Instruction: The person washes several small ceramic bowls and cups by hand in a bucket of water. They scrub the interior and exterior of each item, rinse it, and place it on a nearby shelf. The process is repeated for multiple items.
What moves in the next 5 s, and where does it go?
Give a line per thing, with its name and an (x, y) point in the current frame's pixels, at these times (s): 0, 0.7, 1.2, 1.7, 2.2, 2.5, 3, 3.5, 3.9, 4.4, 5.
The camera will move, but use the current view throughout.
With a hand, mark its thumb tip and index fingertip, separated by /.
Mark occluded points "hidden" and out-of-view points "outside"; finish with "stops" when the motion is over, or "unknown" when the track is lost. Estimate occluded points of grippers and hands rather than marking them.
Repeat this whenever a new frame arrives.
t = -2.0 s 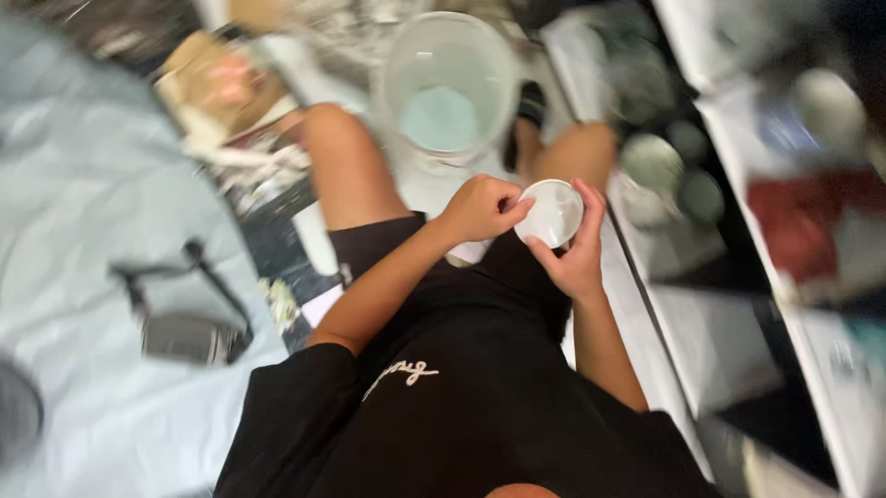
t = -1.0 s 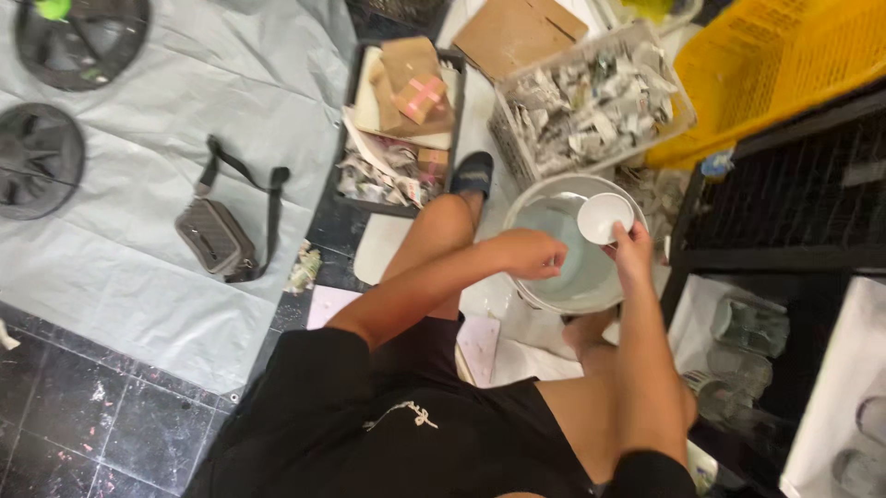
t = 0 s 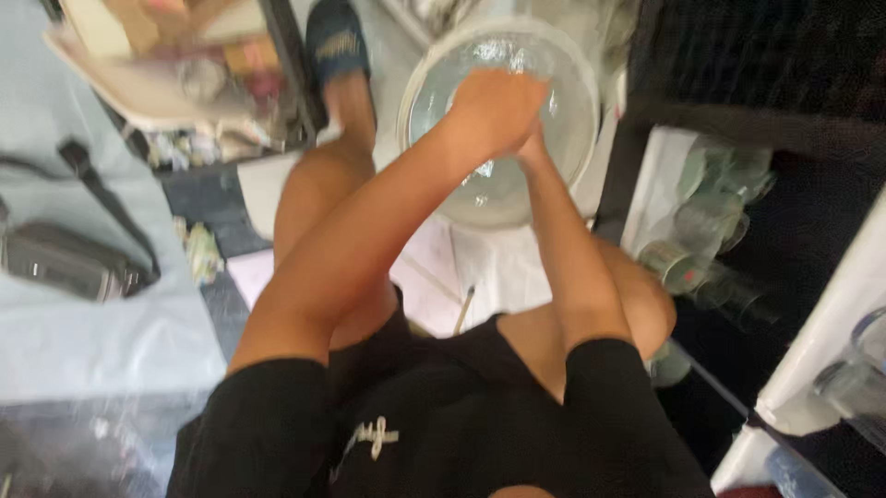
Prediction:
small white ceramic bowl: hidden (517, 148) (529, 136) (540, 125) (538, 134) (524, 140) (522, 145) (488, 166) (514, 176) (524, 172) (536, 160)
left hand: (518, 115)/(522, 101) (523, 117)/(515, 97) (521, 129)/(517, 100) (524, 113)/(523, 94) (525, 122)/(526, 105) (512, 133)/(523, 115) (510, 142)/(517, 126) (499, 138)/(504, 125) (501, 179)/(481, 161) (518, 176)/(522, 150) (520, 172)/(537, 128)
right hand: (493, 119)/(507, 90) (535, 153)/(531, 146) (550, 137)/(546, 122) (569, 129)/(562, 110) (557, 136)/(560, 130) (543, 142)/(543, 135) (529, 137)/(535, 133) (498, 160)/(493, 153) (534, 169)/(531, 157) (541, 177)/(536, 159) (544, 170)/(544, 150)

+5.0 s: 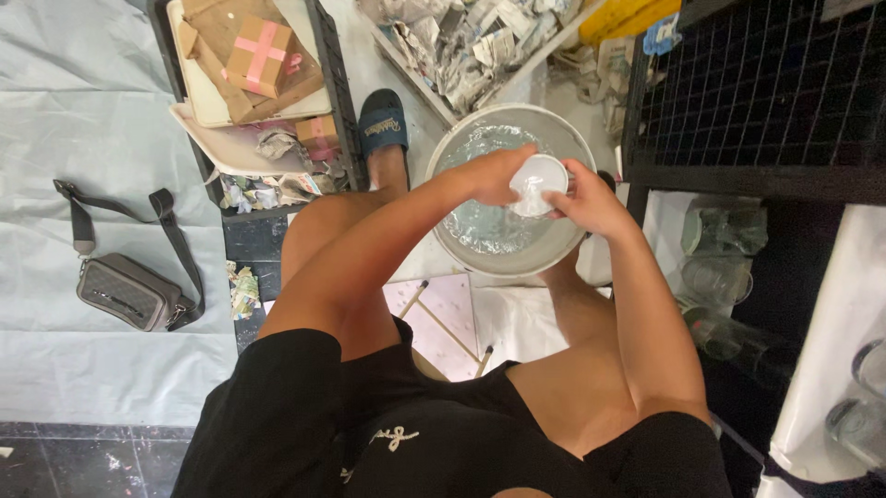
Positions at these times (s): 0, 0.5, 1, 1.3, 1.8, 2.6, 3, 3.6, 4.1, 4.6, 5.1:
small white ceramic bowl: (539, 184) (531, 180) (519, 183) (513, 199) (500, 196) (546, 196) (546, 193) (540, 189) (542, 180) (549, 166) (514, 182)
left hand: (524, 193)/(539, 156) (507, 191)/(512, 167) (495, 198)/(501, 181) (498, 194)/(508, 178) (493, 150)/(487, 137) (549, 189)/(546, 173) (538, 188)/(546, 172) (524, 201)/(539, 161) (527, 183)/(540, 152) (503, 193)/(534, 147) (495, 174)/(502, 159)
right hand: (546, 193)/(546, 177) (538, 184)/(532, 166) (530, 186)/(536, 177) (509, 208)/(507, 198) (520, 198)/(519, 186) (571, 193)/(565, 176) (562, 192)/(554, 189) (549, 192)/(547, 177) (553, 183)/(552, 172) (564, 172)/(558, 150) (529, 185)/(523, 170)

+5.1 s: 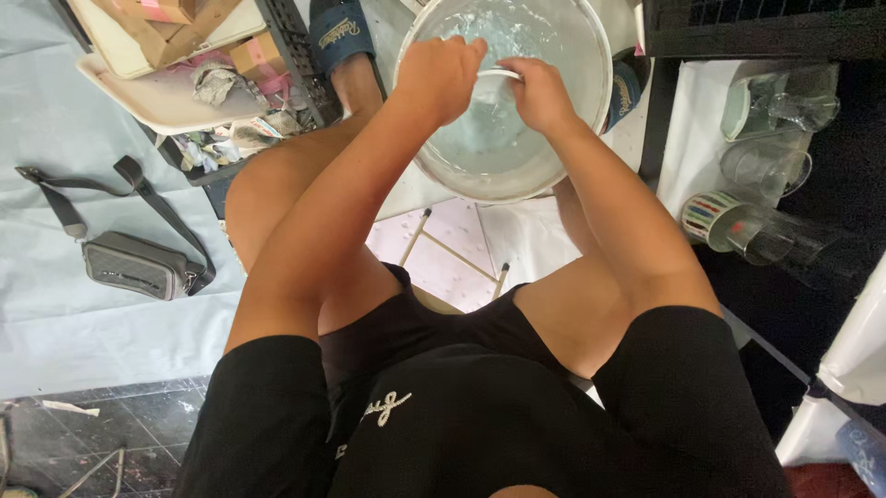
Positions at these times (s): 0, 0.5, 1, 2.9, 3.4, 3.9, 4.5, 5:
small white ceramic bowl: (494, 83) (488, 125) (511, 91) hidden hidden hidden (761, 377) (745, 343)
left hand: (464, 77)/(469, 55) (458, 72)/(467, 52) (472, 84)/(475, 48) (424, 31)/(418, 29) (468, 71)/(466, 55) (485, 82)/(488, 65) (560, 226)/(599, 220) (593, 368)/(659, 357)
right hand: (513, 83)/(502, 65) (501, 115)/(495, 106) (514, 68)/(504, 70) unknown

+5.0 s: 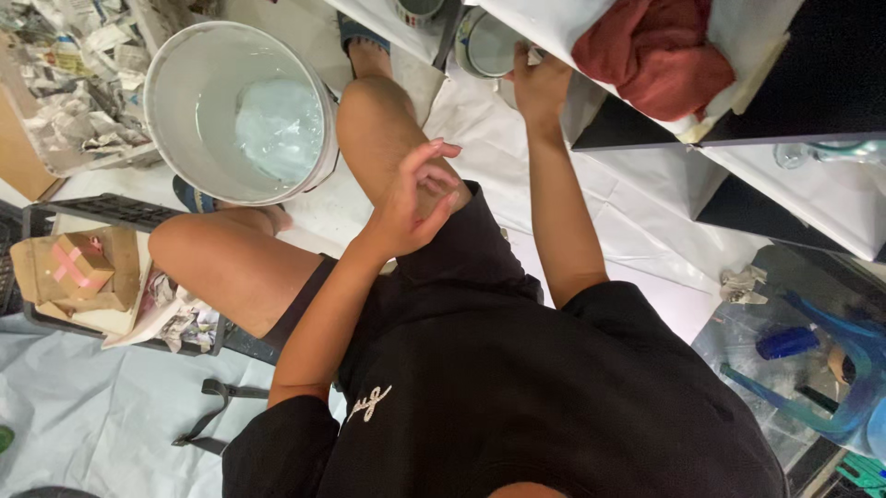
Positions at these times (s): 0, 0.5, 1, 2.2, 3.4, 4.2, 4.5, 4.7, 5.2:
small white ceramic bowl: (496, 43) (410, 67) (410, 67) (410, 67) (410, 67) hidden hidden hidden hidden
small clear glass cup: (790, 155) (790, 155) (790, 155) (790, 155) (228, 138) (312, 97) (272, 108) (224, 97) (172, 110)
left hand: (451, 200)/(437, 141) (477, 201)/(483, 149) (514, 216)/(541, 171) (516, 230)/(539, 189) (287, 169)/(263, 138) (205, 116)/(176, 94) (215, 114)/(182, 92) (241, 129)/(210, 101) (247, 121)/(217, 99)
right hand: (518, 47)/(536, 38) (499, 63)/(510, 51) (600, 142)/(601, 131) (670, 80)/(728, 59) (268, 137)/(257, 112) (339, 120)/(333, 98) (308, 122)/(292, 100) (268, 113)/(244, 91) (210, 120)/(175, 97)

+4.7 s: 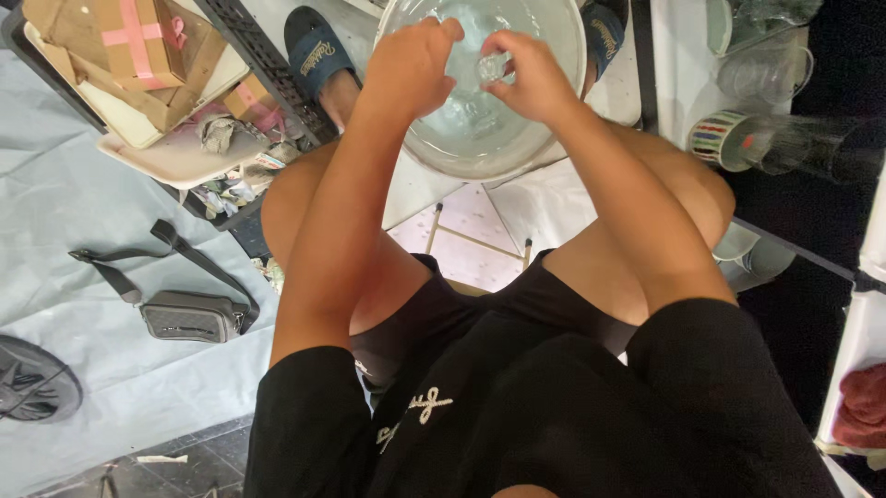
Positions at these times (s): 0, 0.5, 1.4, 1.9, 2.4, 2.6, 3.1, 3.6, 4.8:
small clear glass cup: (494, 66) (486, 72) (460, 77) (462, 68) (453, 81) (449, 85) (456, 86) (460, 64) (477, 80)
left hand: (452, 83)/(456, 33) (477, 94)/(476, 51) (458, 80)/(461, 55) (460, 90)/(453, 55) (454, 101)/(431, 94) (461, 91)/(443, 88) (465, 83)/(445, 95) (470, 85)/(453, 62) (471, 91)/(473, 69)
right hand: (481, 86)/(485, 49) (477, 91)/(478, 45) (489, 102)/(472, 85) (505, 93)/(488, 79) (513, 89)/(503, 59) (513, 90)/(501, 60) (508, 90)/(501, 53) (519, 80)/(499, 53) (505, 101)/(482, 79)

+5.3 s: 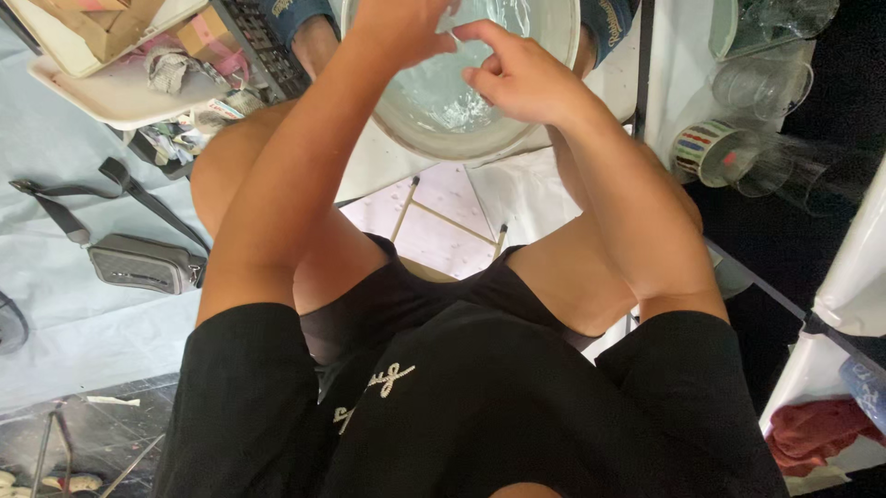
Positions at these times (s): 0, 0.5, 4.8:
right hand: (471, 76)/(463, 39) (493, 66)/(486, 26) (481, 94)/(463, 44)

